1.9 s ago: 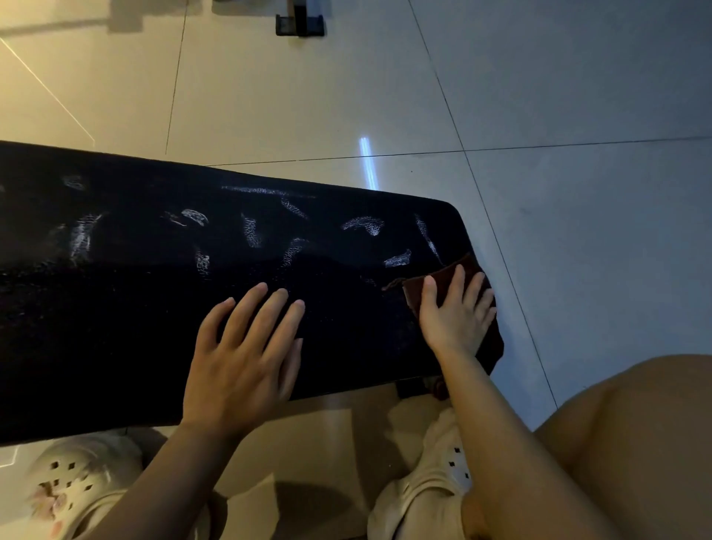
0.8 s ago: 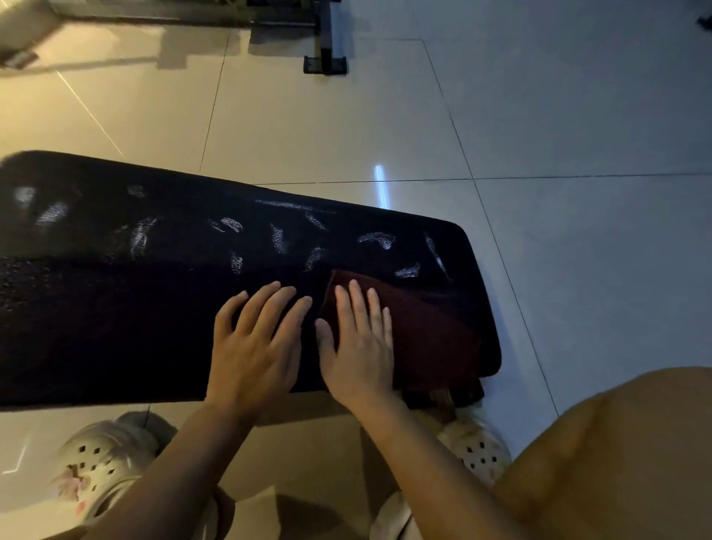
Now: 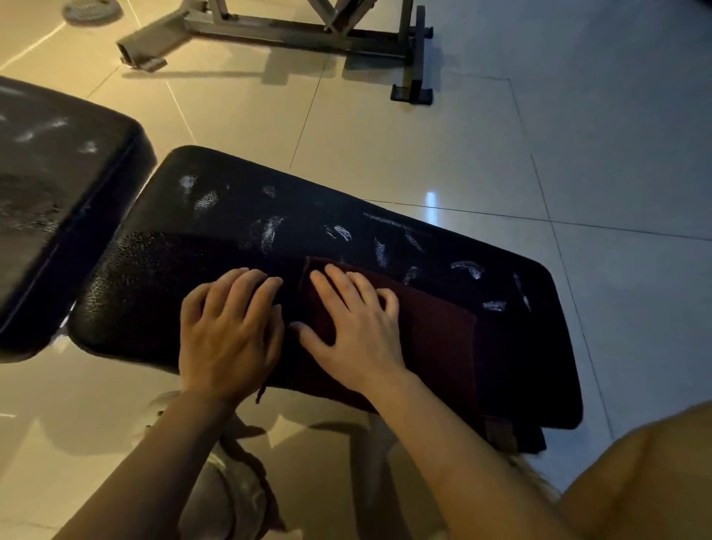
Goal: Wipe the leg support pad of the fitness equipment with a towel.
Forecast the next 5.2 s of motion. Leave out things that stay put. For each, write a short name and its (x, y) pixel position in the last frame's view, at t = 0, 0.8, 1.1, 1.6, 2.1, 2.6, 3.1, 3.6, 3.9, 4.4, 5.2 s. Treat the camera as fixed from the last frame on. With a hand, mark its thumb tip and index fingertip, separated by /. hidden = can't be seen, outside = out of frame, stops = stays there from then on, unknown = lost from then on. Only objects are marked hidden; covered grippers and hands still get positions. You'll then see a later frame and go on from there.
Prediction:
dark red towel: (384, 337) (313, 339) (366, 351) (232, 344) (236, 343) (168, 341) (246, 343) (300, 356) (360, 363) (163, 330) (347, 342)
left hand: (273, 302)/(267, 276) (190, 257)/(194, 238) (131, 266)/(134, 240) (138, 282)/(150, 250) (106, 314)/(123, 314) outside (34, 251)/(44, 218) (31, 262)/(41, 222) (34, 257)/(37, 220) (29, 263)/(37, 223) (158, 286)/(153, 253)
right hand: (298, 319)/(314, 268) (218, 340)/(230, 287) (339, 329)/(371, 294) (160, 331)/(185, 276) (240, 313)/(282, 273) (164, 308)/(222, 252) (196, 317)/(235, 266) (269, 311)/(329, 270) (348, 310)/(395, 289) (106, 310)/(176, 254) (293, 304)/(317, 266)

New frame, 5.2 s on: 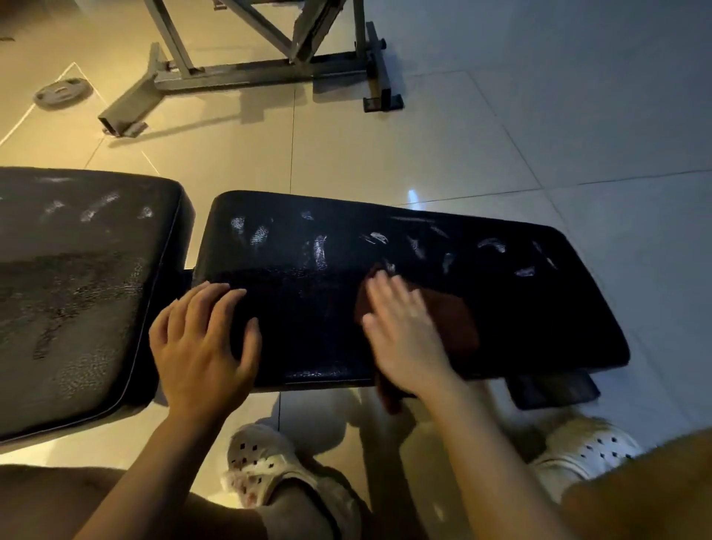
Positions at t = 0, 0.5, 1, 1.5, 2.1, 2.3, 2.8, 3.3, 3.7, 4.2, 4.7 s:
dark red towel: (417, 328) (475, 346) (443, 329) (431, 347) (524, 345) (495, 348) (563, 338) (501, 337) (461, 349) (358, 340) (473, 349)
left hand: (250, 315)/(234, 289) (320, 320)/(304, 297) (323, 316)/(308, 290) (356, 323)/(349, 292) (383, 318)/(366, 297) (413, 318)/(396, 297) (430, 322)/(412, 299) (416, 334)/(408, 311) (308, 360)/(279, 330) (234, 361)/(198, 323) (233, 372)/(201, 332)
right hand: (364, 306)/(370, 270) (465, 298)/(487, 271) (391, 305)/(407, 262) (421, 307)/(441, 273) (498, 305)/(522, 284) (487, 313)/(509, 285) (576, 290)/(596, 278) (450, 323)/(455, 287) (453, 312)/(467, 279) (295, 348)/(292, 298) (432, 390)/(433, 306)

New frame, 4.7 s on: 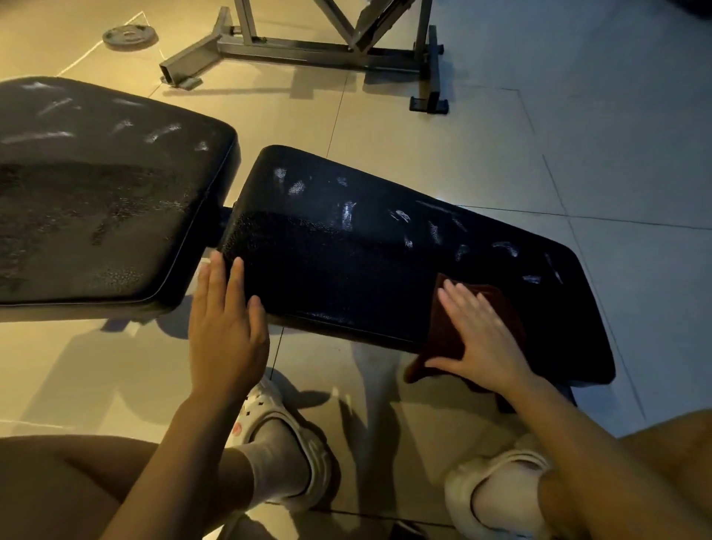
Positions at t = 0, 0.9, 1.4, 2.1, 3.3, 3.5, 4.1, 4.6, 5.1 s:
dark red towel: (467, 332) (471, 328) (563, 348) (451, 296) (527, 332) (575, 354) (526, 344) stops
left hand: (255, 294)/(233, 256) (421, 296)/(406, 267) (491, 323)/(460, 298) (456, 352)/(415, 337) (461, 328)/(430, 303) (460, 333)/(428, 305) (468, 340)/(435, 298) (469, 338)/(438, 298) (473, 335)/(443, 300)
right hand: (421, 361)/(439, 287) (420, 359)/(428, 287) (523, 382)/(528, 309) (404, 302)/(385, 263) (509, 308)/(508, 282) (571, 303)/(579, 288) (480, 367)/(482, 307) (534, 384)/(536, 327) (489, 375)/(488, 316)

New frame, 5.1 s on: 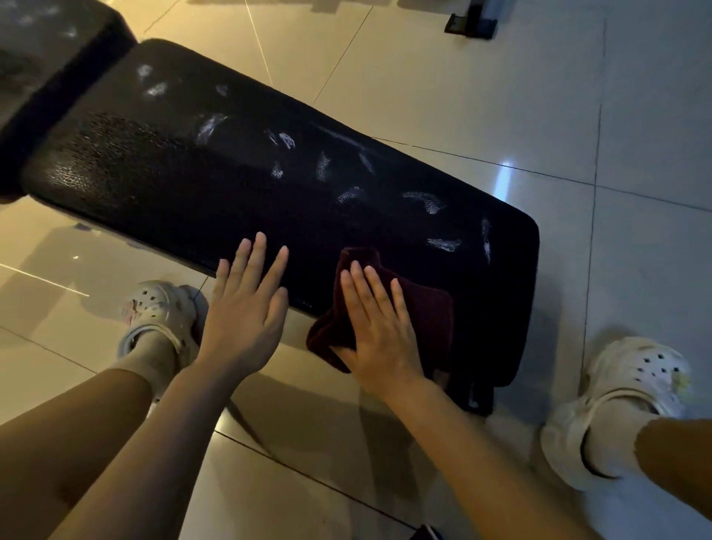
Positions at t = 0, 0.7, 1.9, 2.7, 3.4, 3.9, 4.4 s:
dark red towel: (384, 317) (388, 330) (394, 360) outside (480, 434) (516, 483) (545, 470)
left hand: (282, 284)/(278, 240) (305, 303)/(297, 271) (375, 385)/(349, 361) unknown
right hand: (326, 337)/(349, 273) (393, 346)/(384, 306) (385, 327)/(355, 293) (693, 454)/(668, 432) (524, 285)/(515, 290) (554, 348)/(604, 322) (584, 355)/(599, 343)

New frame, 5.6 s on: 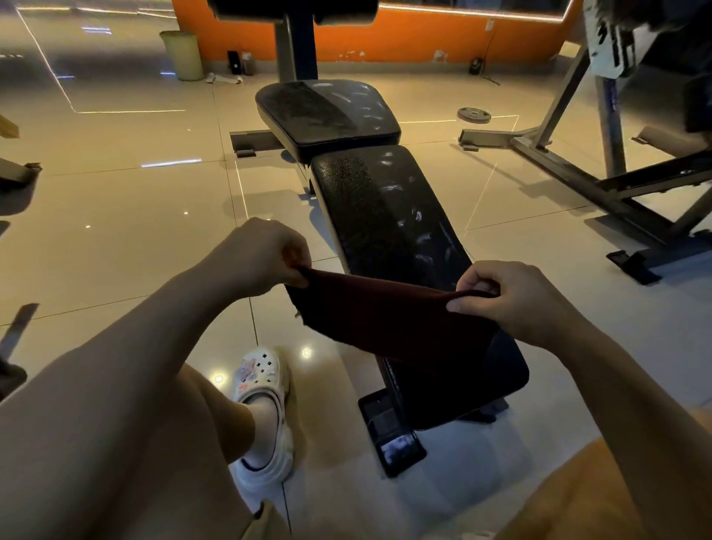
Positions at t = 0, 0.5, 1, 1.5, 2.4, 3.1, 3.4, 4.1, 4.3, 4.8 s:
dark red towel: (389, 317) (462, 339) (534, 286) (611, 323) (531, 344) (487, 352) (466, 310) (490, 353) (459, 300) (489, 357)
left hand: (302, 278)/(306, 266) (374, 272)/(389, 270) (467, 233)/(489, 247) (533, 314)/(539, 295) (472, 344)/(478, 339) (429, 349)/(406, 333) stops
right hand: (446, 302)/(454, 299) (544, 310)/(548, 309) (594, 302)/(602, 295) (664, 300)/(670, 295) (553, 298)/(544, 295) (476, 374)/(461, 342) (449, 316)/(443, 288) (474, 368)/(462, 336) (443, 307)/(437, 279) (476, 376)/(459, 346)

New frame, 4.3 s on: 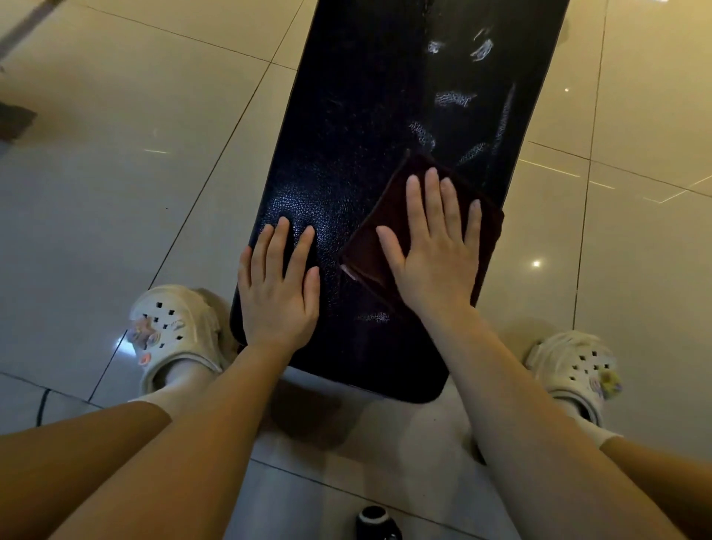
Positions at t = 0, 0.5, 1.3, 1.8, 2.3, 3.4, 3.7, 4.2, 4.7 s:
dark red towel: (425, 236) (396, 337) (406, 280) (401, 301) (413, 286) (405, 306) (416, 284) (434, 235) (432, 238)
right hand: (387, 229)/(419, 184) (354, 344)/(369, 295) (362, 257)/(383, 216) (360, 278)/(377, 235) (388, 268)/(423, 229) (379, 289)/(409, 250) (392, 272)/(427, 235) (424, 233)/(469, 198) (420, 235)/(458, 193)

